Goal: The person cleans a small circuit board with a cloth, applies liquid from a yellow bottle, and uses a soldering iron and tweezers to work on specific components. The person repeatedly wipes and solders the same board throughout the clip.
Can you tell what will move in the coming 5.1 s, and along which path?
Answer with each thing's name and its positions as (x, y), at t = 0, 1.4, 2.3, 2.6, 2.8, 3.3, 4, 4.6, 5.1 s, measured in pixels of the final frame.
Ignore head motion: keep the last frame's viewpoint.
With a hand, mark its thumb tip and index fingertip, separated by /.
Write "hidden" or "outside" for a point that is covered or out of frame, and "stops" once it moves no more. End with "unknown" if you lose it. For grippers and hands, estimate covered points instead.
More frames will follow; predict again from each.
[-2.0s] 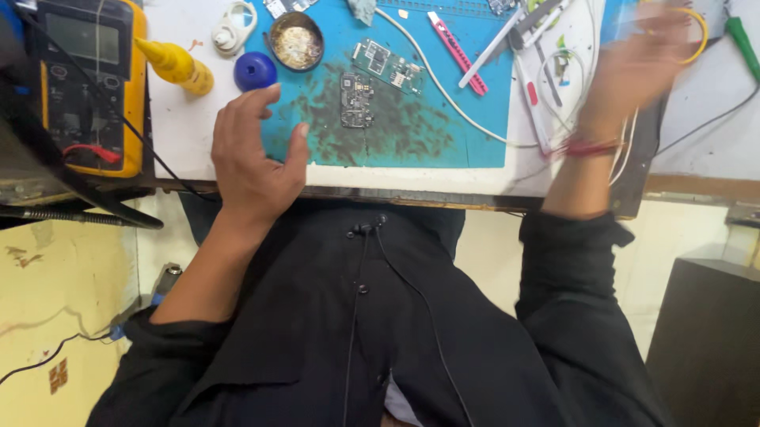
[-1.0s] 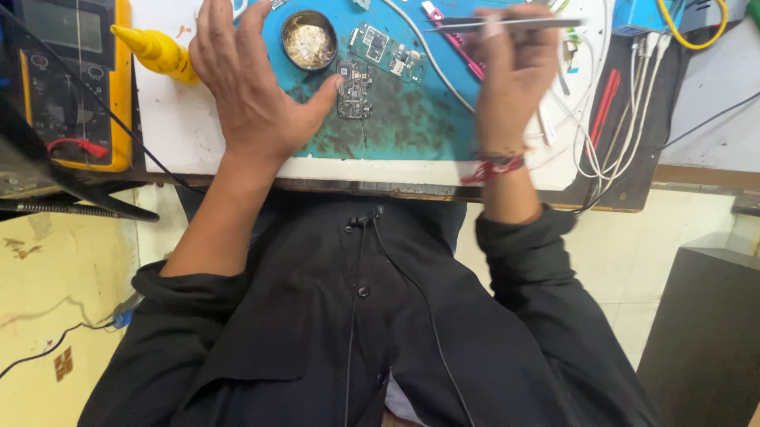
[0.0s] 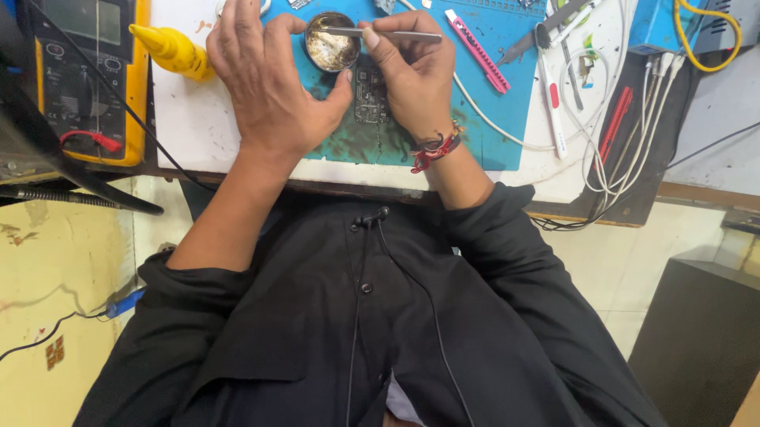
metal tweezers: (382, 33) (368, 38) (423, 149) (414, 148) (406, 148) (403, 151) (410, 149) (404, 144) (403, 143)
left hand: (337, 78)/(295, 30) (330, 74)/(294, 26) (359, 135)/(357, 118) (362, 138)/(359, 123) (362, 138)/(360, 123) (361, 137)/(361, 122) stops
right hand: (370, 37)/(377, 25) (358, 42)/(365, 31) (419, 151)/(426, 141) (404, 152)/(410, 138) (398, 153)/(402, 140) (396, 153)/(399, 141) (400, 150)/(404, 137) (396, 148)/(401, 135) (395, 146)/(397, 133)

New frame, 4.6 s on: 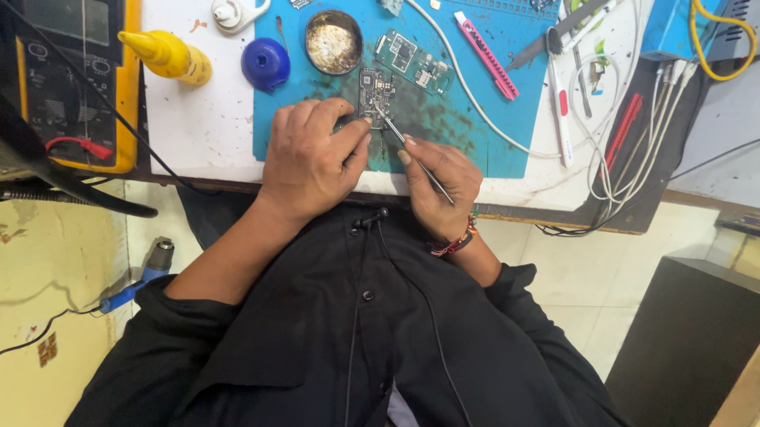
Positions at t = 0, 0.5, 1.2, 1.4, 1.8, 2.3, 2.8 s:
metal tweezers: (414, 154) (413, 152) (402, 158) (397, 159) (418, 155) (391, 172) (288, 163)
left hand: (367, 141)/(367, 125) (365, 139)/(366, 122) (364, 138)/(364, 122) (363, 137)/(363, 121) (363, 135)/(362, 115) (370, 167)/(389, 139) (308, 162)/(294, 147)
right hand: (405, 155)/(410, 142) (403, 153)/(407, 140) (397, 165)/(392, 151) (392, 168)/(383, 158) (407, 160)/(404, 150) (389, 178)/(390, 169) (355, 116)/(401, 72)

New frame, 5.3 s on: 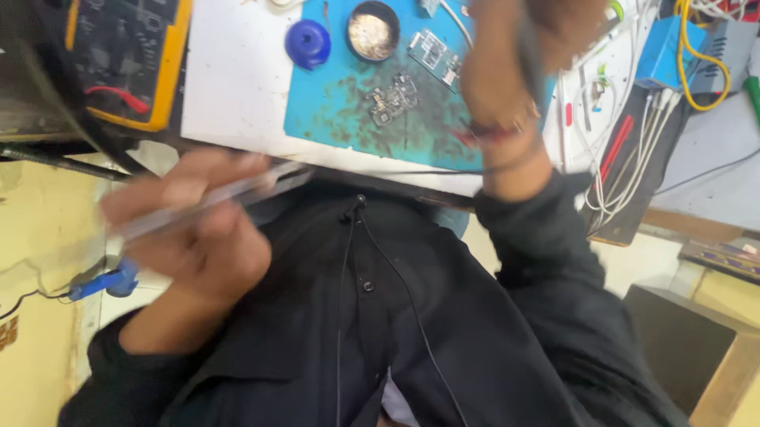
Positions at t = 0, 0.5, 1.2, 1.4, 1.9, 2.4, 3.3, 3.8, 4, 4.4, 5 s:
metal tweezers: (214, 202) (330, 105) (333, 110) stops
grey soldering iron: (527, 50) (438, 178) (430, 180) stops
left hand: (234, 199)/(197, 170) (359, 108)/(350, 100) (362, 110)/(354, 102) stops
right hand: outside (422, 156)/(434, 149) (407, 153)/(419, 149) stops

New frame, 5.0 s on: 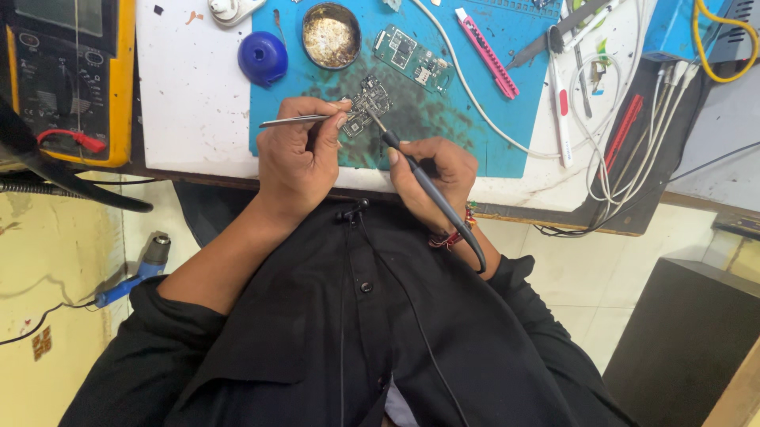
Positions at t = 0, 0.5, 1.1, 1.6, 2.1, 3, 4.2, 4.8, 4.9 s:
metal tweezers: (310, 117) (309, 118) (310, 118) (312, 119) (312, 117) (265, 107) (305, 120) stops
grey soldering iron: (422, 178) (420, 177) (420, 176) (419, 179) (419, 180) (406, 137) (438, 171) (433, 173) (432, 173)
left hand: (340, 116)/(332, 109) (340, 116)/(332, 109) (341, 116)/(333, 106) (341, 116)/(333, 109) (341, 116)/(333, 107) (302, 105)/(285, 96) (337, 114)/(323, 113) stops
right hand: (395, 152)/(406, 149) (394, 151)/(406, 146) (393, 151)/(405, 146) (392, 150)/(404, 145) (393, 150)/(405, 145) (381, 128)/(373, 75) (405, 144)/(414, 139) (400, 147)/(409, 143) (399, 147)/(407, 144)

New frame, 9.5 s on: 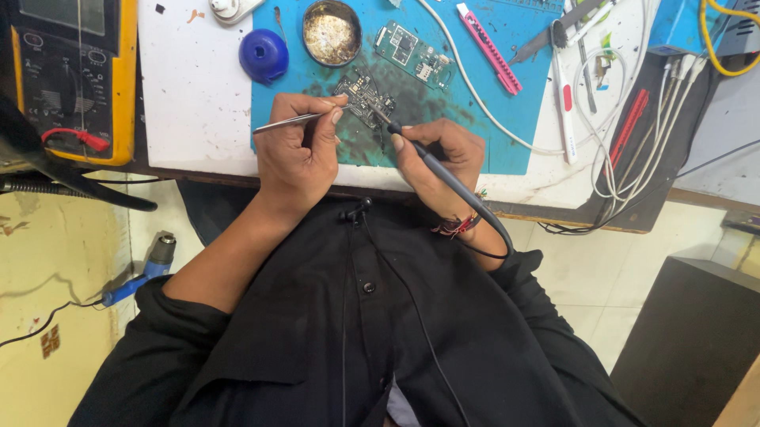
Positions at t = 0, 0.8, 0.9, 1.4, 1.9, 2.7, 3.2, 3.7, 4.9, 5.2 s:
grey soldering iron: (433, 165) (431, 164) (432, 163) (433, 164) (435, 164) (433, 166) (433, 163) (431, 163) (441, 143) (436, 159)
right hand: (399, 138)/(407, 132) (397, 138)/(406, 132) (398, 137)/(406, 131) (401, 138)/(410, 134) (402, 139)/(410, 135) (400, 140)/(406, 134) (399, 138)/(407, 132) (399, 138)/(408, 132) (415, 115)/(425, 93) (401, 135)/(410, 131)

